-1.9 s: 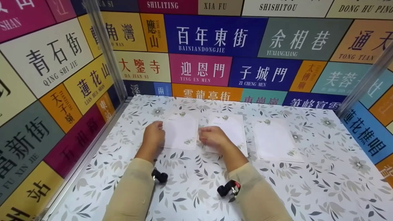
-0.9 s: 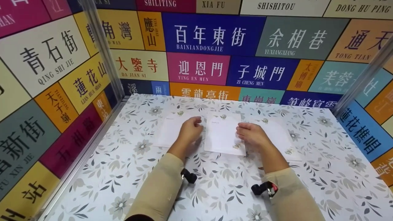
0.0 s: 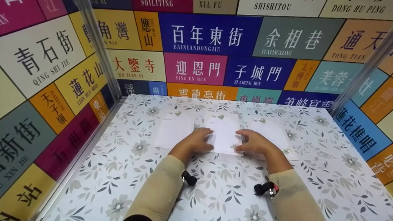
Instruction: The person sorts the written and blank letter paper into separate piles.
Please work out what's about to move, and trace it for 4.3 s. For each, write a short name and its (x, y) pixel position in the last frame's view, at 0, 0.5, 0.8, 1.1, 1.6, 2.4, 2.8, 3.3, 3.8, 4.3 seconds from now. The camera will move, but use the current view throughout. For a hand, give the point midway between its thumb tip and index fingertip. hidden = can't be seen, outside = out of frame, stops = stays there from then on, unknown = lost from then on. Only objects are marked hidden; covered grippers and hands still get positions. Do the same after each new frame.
written floral letter paper: (222, 133) (222, 133) (222, 134) (222, 133) (223, 134) (222, 133) (223, 132) (215, 127) (196, 123) (178, 122)
left hand: (216, 136) (218, 139) (218, 139) (217, 138) (218, 137) (208, 128) (208, 127) (200, 122) (181, 120) (163, 121)
right hand: (239, 137) (239, 142) (239, 141) (238, 141) (238, 139) (245, 135) (245, 133) (237, 127) (219, 124) (201, 124)

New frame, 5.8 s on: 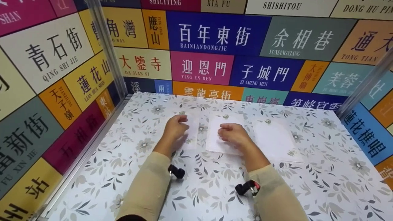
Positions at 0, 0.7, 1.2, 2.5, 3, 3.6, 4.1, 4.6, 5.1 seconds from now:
blank floral letter paper: (221, 134) (221, 134) (221, 134) (230, 135) (230, 135) (229, 134) (229, 133) (242, 130) (268, 132)
left hand: (191, 119) (216, 122) (220, 136) (219, 137) (220, 135) (213, 129) (213, 128) (225, 128) (251, 131)
right hand: (223, 126) (249, 128) (243, 141) (243, 142) (244, 137) (249, 134) (250, 133) (262, 131) (289, 134)

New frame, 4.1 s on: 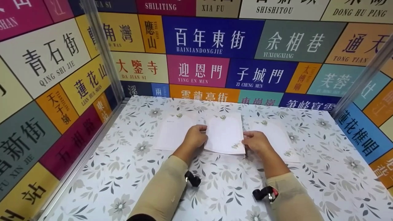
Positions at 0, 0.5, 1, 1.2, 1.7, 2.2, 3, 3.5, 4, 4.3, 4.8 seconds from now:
blank floral letter paper: (225, 133) (237, 130) (263, 132) (271, 134) (274, 139) (277, 139) stops
blank floral letter paper: hidden (226, 130) (226, 130) (226, 130) (226, 130) (226, 130) (226, 130) (226, 130) (226, 130) (226, 130) (231, 137)
left hand: (210, 130) (221, 129) (248, 132) (255, 134) (257, 138) (256, 136) (236, 126) (217, 123) (214, 128) (218, 137) unknown
right hand: (246, 134) (259, 132) (285, 134) (293, 137) (298, 141) (300, 140) (267, 131) (245, 127) (239, 133) (237, 141) (238, 143)

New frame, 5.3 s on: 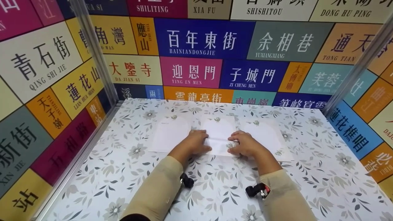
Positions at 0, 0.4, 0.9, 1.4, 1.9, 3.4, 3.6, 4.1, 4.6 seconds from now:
blank floral letter paper: (219, 135) (220, 135) (219, 133) (219, 133) (225, 132) (266, 139) stops
left hand: (213, 139) (213, 139) (207, 131) (204, 131) (209, 127) (253, 139) (253, 139) (245, 133) (222, 126)
right hand: (232, 142) (232, 142) (238, 131) (241, 132) (248, 128) (289, 135) (290, 135) (276, 129) (254, 126)

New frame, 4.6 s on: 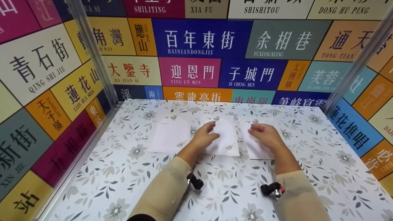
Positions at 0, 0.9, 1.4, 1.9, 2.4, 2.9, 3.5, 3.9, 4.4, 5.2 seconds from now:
written floral letter paper: (222, 136) (222, 136) (222, 136) (217, 135) (217, 135) (217, 134) (216, 134) stops
left hand: (221, 125) (206, 125) (211, 138) (212, 140) (212, 140) (213, 139) (212, 140) (212, 137) (208, 130) (201, 130)
right hand: (254, 125) (236, 128) (234, 141) (234, 143) (235, 142) (234, 141) (234, 141) (234, 140) (238, 132) (238, 135)

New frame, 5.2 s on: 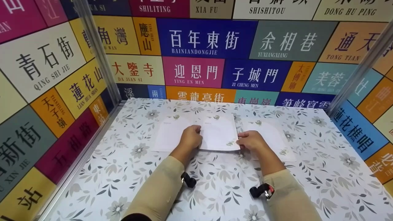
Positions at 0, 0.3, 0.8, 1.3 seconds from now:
written floral letter paper: (218, 131) (215, 128) (202, 126) (181, 125)
left hand: (204, 130) (201, 127) (187, 123) (166, 125)
right hand: (241, 136) (238, 132) (223, 128) (203, 129)

